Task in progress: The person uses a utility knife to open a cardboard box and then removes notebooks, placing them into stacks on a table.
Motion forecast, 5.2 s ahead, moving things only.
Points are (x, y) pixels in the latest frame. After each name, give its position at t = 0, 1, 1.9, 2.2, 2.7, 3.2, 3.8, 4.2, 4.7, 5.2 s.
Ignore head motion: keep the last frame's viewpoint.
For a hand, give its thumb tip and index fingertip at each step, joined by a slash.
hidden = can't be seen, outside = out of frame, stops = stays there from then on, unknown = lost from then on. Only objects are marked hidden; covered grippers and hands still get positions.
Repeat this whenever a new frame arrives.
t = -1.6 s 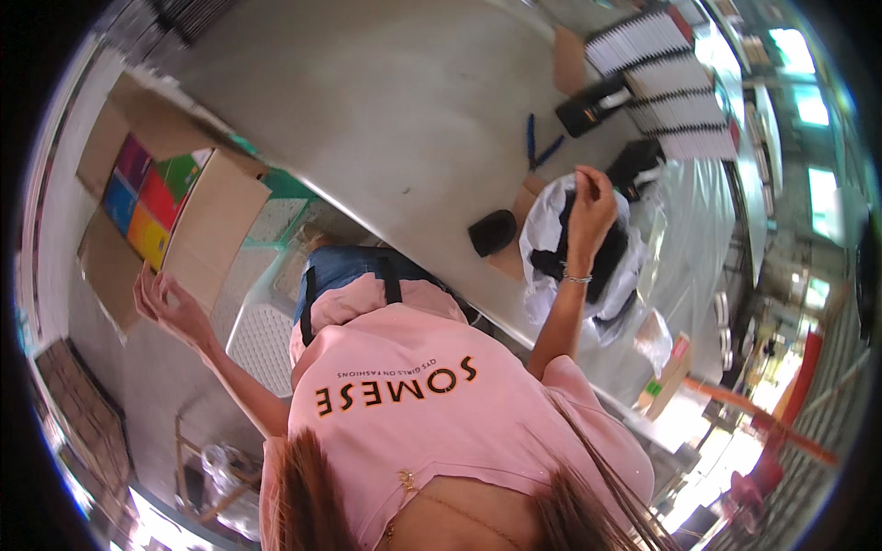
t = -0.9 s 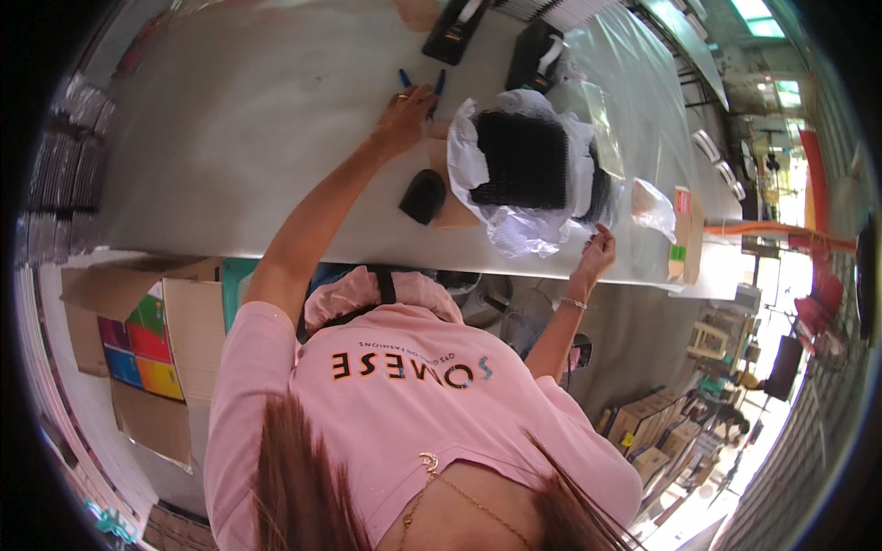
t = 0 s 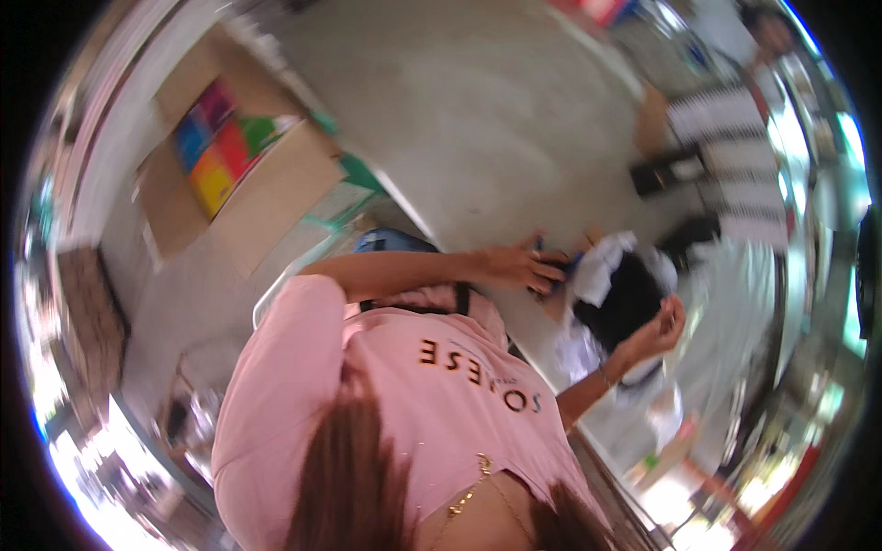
left hand: (530, 285)/(546, 287) (288, 144)/(279, 129) (278, 154)/(255, 140) (273, 159)/(254, 142) (266, 168)/(252, 148) (267, 169)/(246, 151) (263, 170)/(245, 154) (258, 175)/(243, 158) (257, 175)/(243, 158) unknown
right hand: (668, 303)/(668, 297) (286, 122)/(293, 80) (289, 130)/(283, 99) (283, 139)/(272, 100) (276, 143)/(286, 89) (262, 122)/(300, 128) (249, 127)/(288, 142) (247, 144)/(280, 148) (247, 150)/(290, 135) (251, 151)/(282, 144)

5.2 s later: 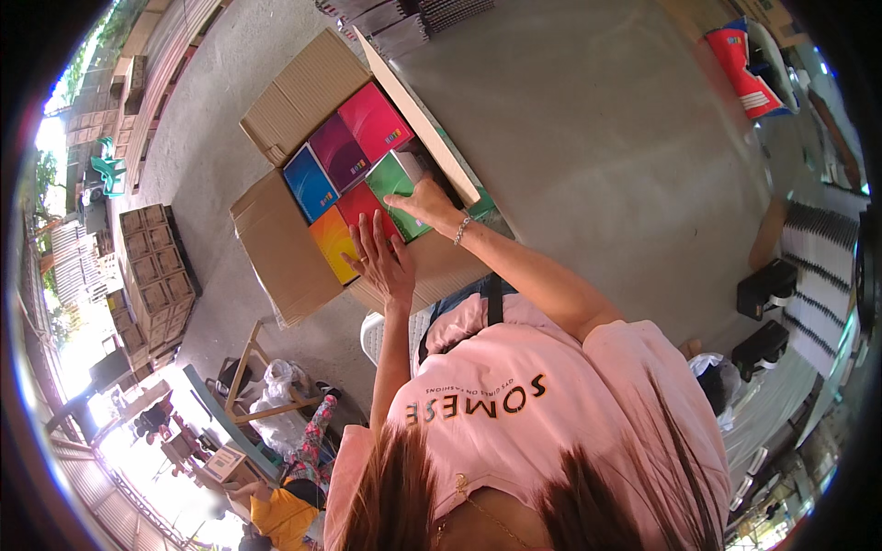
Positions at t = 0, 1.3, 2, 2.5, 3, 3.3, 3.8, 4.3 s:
right hand: (384, 201)/(416, 189) (379, 199)/(424, 173) (387, 195)/(409, 186) (380, 202)/(424, 172) (384, 199)/(425, 176) (385, 198)/(424, 178) (385, 197)/(424, 176) (387, 188)/(434, 148)

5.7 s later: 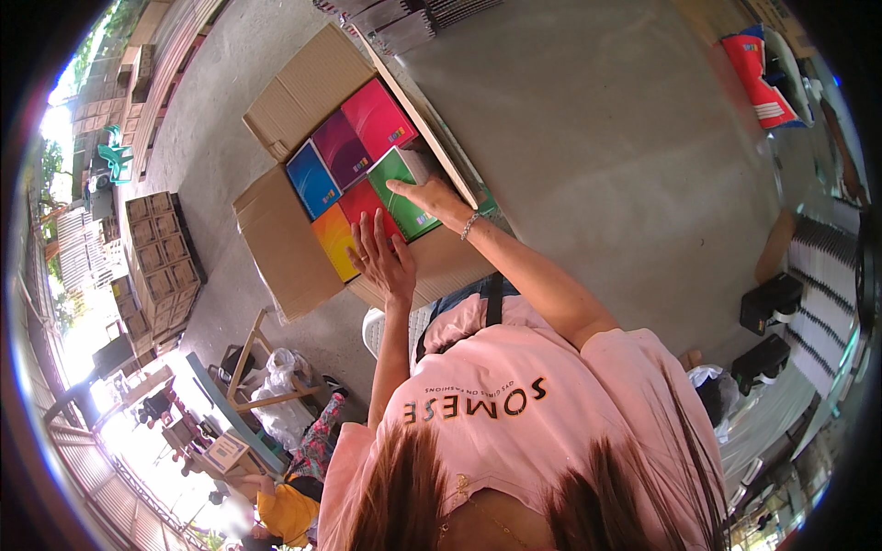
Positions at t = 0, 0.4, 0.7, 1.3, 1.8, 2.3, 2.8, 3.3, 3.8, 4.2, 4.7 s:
stack of green notebooks: (402, 193) (402, 193) (402, 192) (401, 196) (370, 209) (348, 286) (331, 341) (332, 343) (359, 337) (348, 333) (427, 322)
single green notebook: hidden hidden hidden hidden hidden hidden (366, 249) (423, 169) (443, 172) (424, 193) (424, 193)
right hand: (384, 186)/(403, 197) (384, 187)/(411, 187) (385, 188)/(411, 187) (388, 188)/(407, 196) (380, 163)/(384, 167) (351, 280)/(400, 208) (374, 288)/(368, 260) (420, 149)/(411, 121) (436, 164)/(443, 141) (407, 200)/(413, 176) (464, 332)/(508, 240)

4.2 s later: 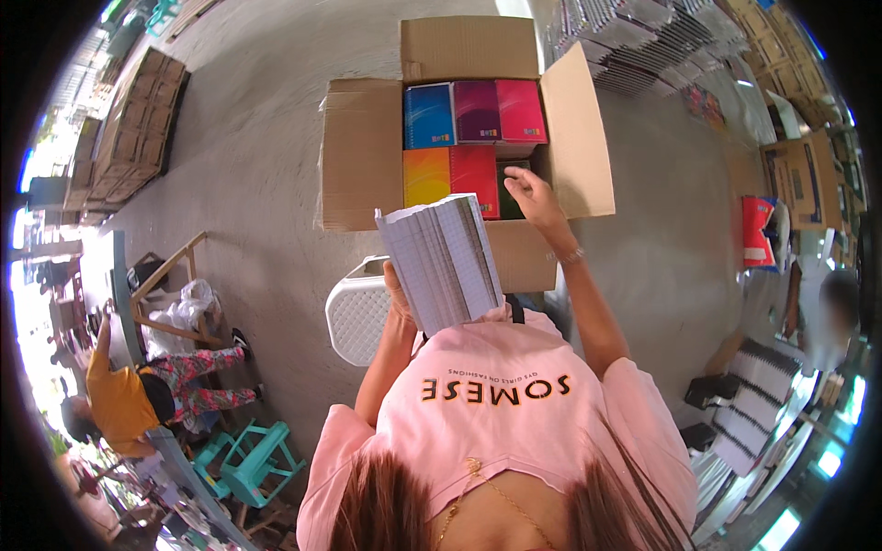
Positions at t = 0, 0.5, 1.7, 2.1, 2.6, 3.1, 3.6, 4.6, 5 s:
stack of green notebooks: (441, 263) (562, 271) (687, 386) (685, 403) (674, 403) (674, 412) (682, 407) stops
left hand: (389, 258)/(428, 232) (547, 270)/(551, 252) (683, 385)/(668, 374) (678, 404)/(665, 393) (666, 403)/(655, 389) (671, 413)/(658, 390) (680, 401)/(679, 377) (484, 236)/(479, 197) (487, 235)/(479, 194)
right hand: (505, 186)/(511, 171) (557, 307)/(584, 255) (679, 392)/(665, 374) (662, 417)/(659, 411) (624, 411)/(640, 407) (638, 424)/(655, 424) (673, 429)/(680, 430) (487, 172)/(499, 165) (495, 181)/(504, 184)

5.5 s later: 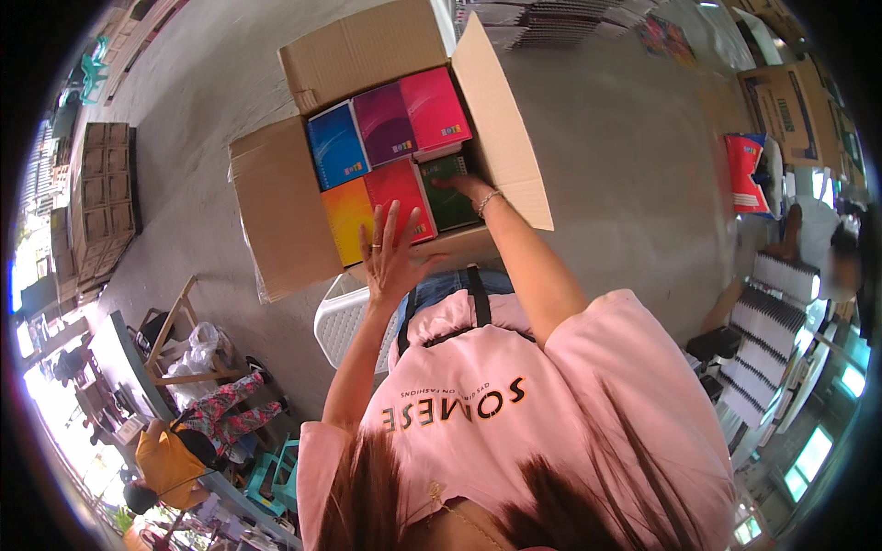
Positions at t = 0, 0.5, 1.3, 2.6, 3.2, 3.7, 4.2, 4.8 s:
right hand: (426, 184)/(435, 182) (418, 206)/(420, 188) (420, 208)/(421, 196) (414, 198)/(420, 190) (441, 171)/(432, 172) (443, 165)/(435, 170) (445, 162)/(436, 166) (443, 157)/(434, 166)

